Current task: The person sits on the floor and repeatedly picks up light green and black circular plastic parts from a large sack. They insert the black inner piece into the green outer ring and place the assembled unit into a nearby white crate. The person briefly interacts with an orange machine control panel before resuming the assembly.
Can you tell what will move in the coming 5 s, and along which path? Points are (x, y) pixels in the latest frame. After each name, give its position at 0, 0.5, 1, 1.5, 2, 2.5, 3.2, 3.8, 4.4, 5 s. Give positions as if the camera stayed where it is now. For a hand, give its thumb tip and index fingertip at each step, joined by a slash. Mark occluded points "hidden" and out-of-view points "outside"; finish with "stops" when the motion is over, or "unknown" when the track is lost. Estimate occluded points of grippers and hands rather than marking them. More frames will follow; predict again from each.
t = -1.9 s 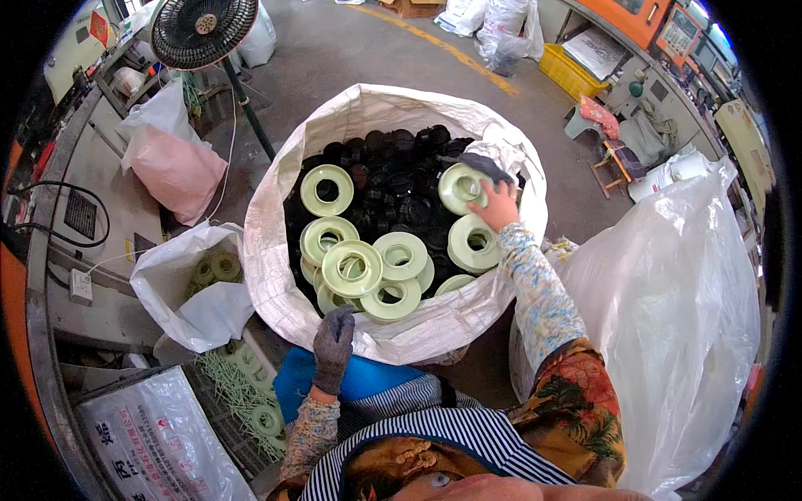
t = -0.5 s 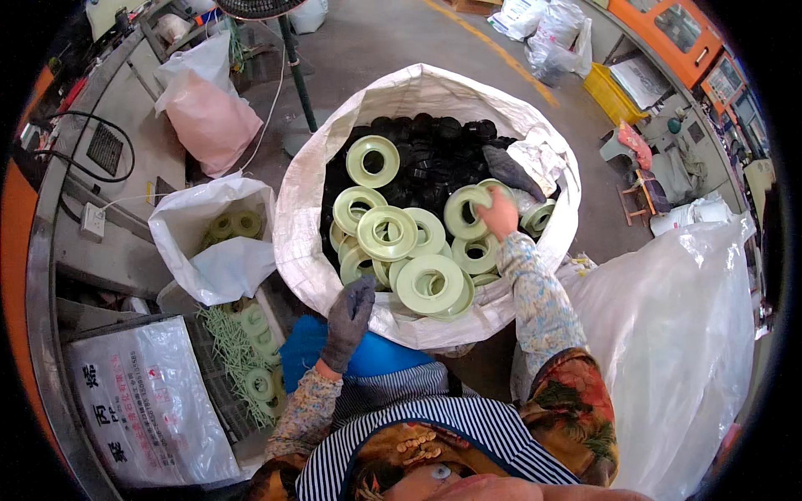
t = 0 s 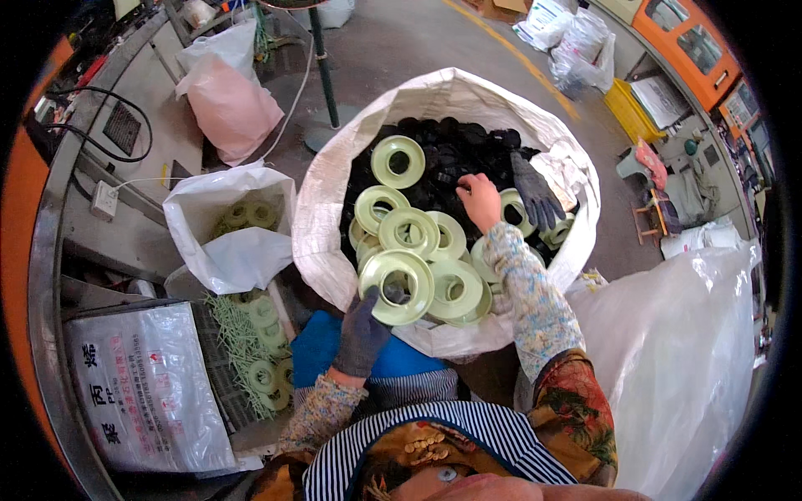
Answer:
light green plastic ring: (396, 287) (374, 280) (379, 319) (386, 338) (397, 333) (449, 314) hidden hidden hidden hidden
light green plastic ring: (409, 234) (409, 234) (409, 234) (409, 234) (409, 234) (409, 234) (408, 234) (401, 267) (411, 321) (502, 299)
black round plastic insert: hidden (400, 247) (397, 319) (405, 341) (414, 339) (448, 314) hidden hidden hidden hidden
black round plastic insert: hidden hidden hidden hidden hidden hidden hidden (419, 266) (432, 312) (501, 299)
left hand: (389, 301)/(383, 283) (361, 290)/(358, 269) (379, 344)/(371, 315) (379, 367)/(389, 355) (395, 360)/(395, 333) (396, 338)/(383, 308) (393, 240)/(391, 238) (390, 277)/(386, 256) (408, 336)/(390, 309) (453, 330)/(436, 280)
right hand: (453, 191)/(457, 184) (418, 249)/(424, 238) (406, 346)/(405, 333) (412, 364)/(402, 323) (415, 365)/(416, 316) (477, 314)/(449, 302) (450, 202)/(456, 201) (424, 290)/(426, 269) (425, 334)/(437, 287) (525, 304)/(507, 286)

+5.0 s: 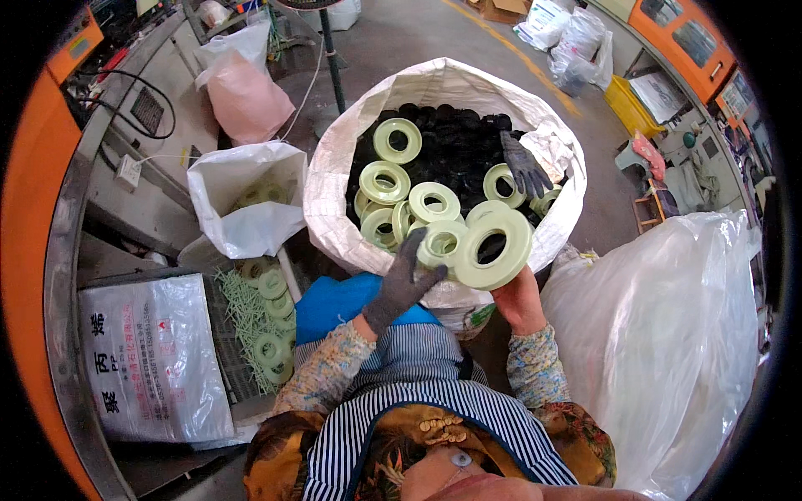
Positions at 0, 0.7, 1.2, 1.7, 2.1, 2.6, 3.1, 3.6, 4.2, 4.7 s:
light green plastic ring: (434, 204) (429, 203) (396, 217) (408, 251) (420, 252) (436, 253) (507, 247) hidden hidden hidden
light green plastic ring: (442, 244) (442, 244) (442, 244) (442, 244) (442, 244) (442, 244) (442, 244) (442, 243) (404, 230) (406, 246)
black round plastic insert: hidden hidden (414, 207) (423, 244) (434, 249) (451, 255) (507, 245) hidden hidden hidden
black round plastic insert: hidden hidden hidden hidden hidden hidden hidden hidden (419, 223) (424, 247)
left hand: (447, 275)/(432, 230) (427, 230)/(441, 214) (390, 216)/(390, 197) (405, 261)/(396, 226) (413, 263)/(411, 230) (438, 275)/(432, 236) (407, 260)/(399, 232) (445, 271)/(442, 240) (408, 250)/(393, 218) (396, 278)/(401, 233)
right hand: (514, 251)/(497, 236) (436, 174)/(441, 169) (422, 230)/(429, 219) (425, 271)/(429, 246) (428, 268)/(439, 230) (445, 268)/(442, 244) (542, 253)/(509, 244) (458, 200)/(463, 195) (431, 241)/(435, 232) (435, 269)/(438, 265)

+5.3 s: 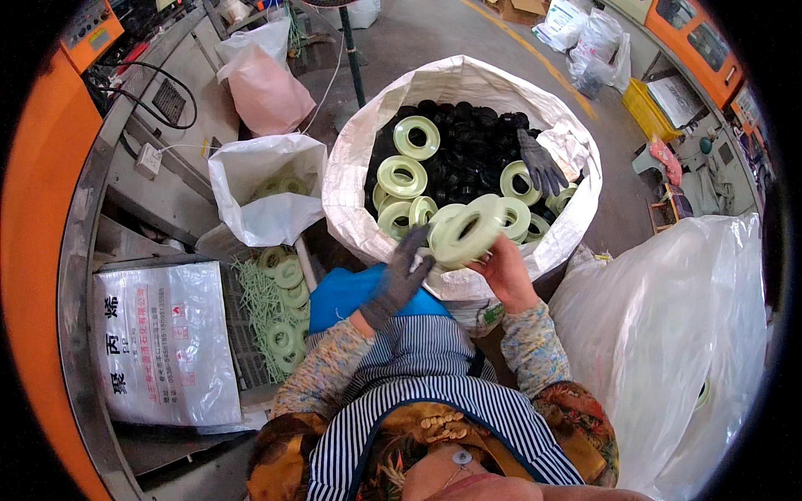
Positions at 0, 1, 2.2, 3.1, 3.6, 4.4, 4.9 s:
light green plastic ring: (402, 177) (411, 175) (418, 197) (479, 225) hidden hidden hidden
light green plastic ring: (392, 197) (392, 197) (392, 197) (392, 197) (397, 190) (426, 192) (430, 219)
black round plastic insert: hidden (447, 176) (446, 209) (480, 229) hidden hidden hidden
black round plastic insert: hidden hidden hidden hidden hidden (442, 200) (447, 227)
left hand: (433, 261)/(427, 228) (396, 188)/(394, 187) (417, 216)/(412, 205) (421, 251)/(410, 227) (384, 194)/(376, 195) (420, 224)/(418, 194) (422, 246)/(429, 210)
right hand: (489, 231)/(475, 221) (439, 190)/(450, 185) (440, 234)/(452, 185) (508, 224)/(482, 214) (517, 181)/(506, 170) (436, 223)/(447, 211) (451, 251)/(437, 208)

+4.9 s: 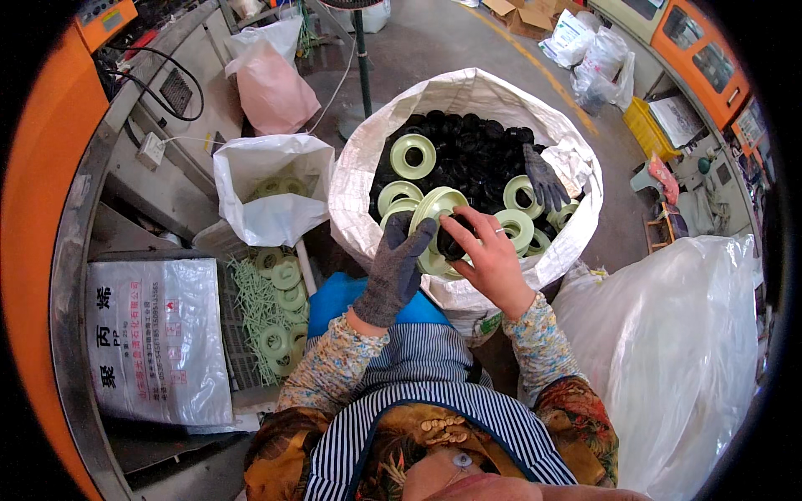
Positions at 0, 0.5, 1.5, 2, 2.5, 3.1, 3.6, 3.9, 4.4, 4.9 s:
light green plastic ring: (412, 157) (412, 157) (415, 155) (423, 165) (433, 212) (514, 248) (710, 408) hidden hidden hidden
light green plastic ring: (427, 227) (427, 227) (427, 227) (427, 227) (427, 227) (427, 227) (427, 227) (416, 220) (429, 218) (448, 231)
black round plastic insert: hidden hidden hidden (436, 179) (446, 222) (513, 246) (707, 409) hidden hidden hidden
black round plastic insert: hidden hidden hidden hidden hidden hidden hidden hidden (443, 227) (463, 232)
left hand: (427, 255)/(437, 221) (423, 257)/(439, 221) (398, 165)/(379, 154) (415, 169)/(412, 168) (426, 217)/(428, 192) (422, 251)/(417, 227) (427, 229)/(407, 219) (418, 223)/(407, 218) (419, 248)/(428, 216) (441, 247)/(441, 220)
right hand: (455, 261)/(446, 218) (464, 257)/(440, 243) (472, 200)/(474, 194) (438, 192)/(445, 184) (444, 244)/(447, 212) (552, 249)/(528, 236) (454, 212)/(448, 208) (458, 205)/(457, 202) (443, 250)/(447, 207) (453, 246)/(465, 219)

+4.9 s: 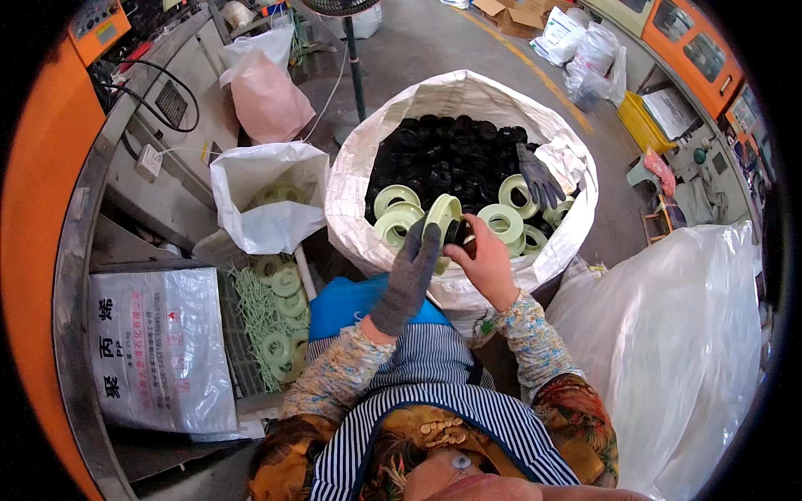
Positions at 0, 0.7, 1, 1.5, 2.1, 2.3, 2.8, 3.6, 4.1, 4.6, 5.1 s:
light green plastic ring: (455, 241) (455, 241) (454, 242) (447, 243) (444, 252) (446, 256) (482, 238) hidden hidden hidden hidden
light green plastic ring: hidden hidden (453, 229) (453, 229) (453, 229) (453, 229) (453, 229) (449, 228) (443, 230) (443, 243) (487, 236)
black round plastic insert: hidden hidden hidden (463, 251) (458, 257) (461, 260) (478, 237) hidden hidden hidden hidden
black round plastic insert: hidden hidden hidden hidden hidden hidden hidden hidden (455, 223) (461, 240) (487, 235)
left hand: (436, 248)/(436, 221) (446, 221)/(443, 201) (440, 238)/(435, 222) (441, 237)/(442, 232) (435, 278)/(450, 246) (432, 279)/(452, 247) (443, 261)/(439, 233) (451, 234)/(443, 220) (414, 210)/(437, 208) (436, 257)/(428, 219) (403, 250)/(396, 232)
right hand: (449, 247)/(460, 220) (482, 208)/(482, 199) (475, 194)/(474, 189) (479, 242)/(480, 237) (455, 279)/(461, 229) (459, 285)/(461, 232) (499, 239)/(476, 236) (474, 210)/(474, 205) (458, 212)/(455, 202) (457, 263)/(456, 214) (512, 232)/(485, 223)

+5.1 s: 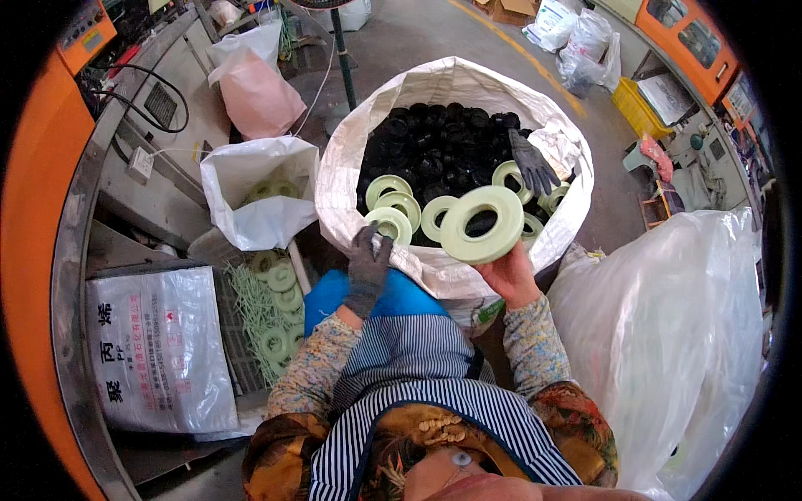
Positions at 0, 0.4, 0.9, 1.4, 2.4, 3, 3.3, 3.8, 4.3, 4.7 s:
light green plastic ring: (442, 219) (446, 213) (451, 216) (401, 217) (407, 238) (390, 250) (393, 251) (411, 242) (615, 206) hidden
black round plastic insert: hidden hidden hidden hidden (431, 236) (422, 248) (422, 249) (437, 238) (617, 203) hidden
left hand: (396, 241)/(389, 222) (455, 237)/(447, 218) (457, 232)/(451, 217) (378, 211)/(398, 204) (396, 229)/(405, 214) (383, 239)/(398, 219) (398, 248)/(396, 219) (418, 249)/(404, 216) (403, 232)/(396, 210) (418, 242)/(410, 217)
right hand: (508, 219)/(479, 211) (628, 201)/(591, 161) (460, 180)/(460, 179) (455, 199)/(455, 180) (435, 239)/(426, 213) (426, 270)/(412, 220) (431, 272)/(410, 227) (430, 257)/(441, 222) (613, 232)/(593, 207) (458, 234)/(452, 229)

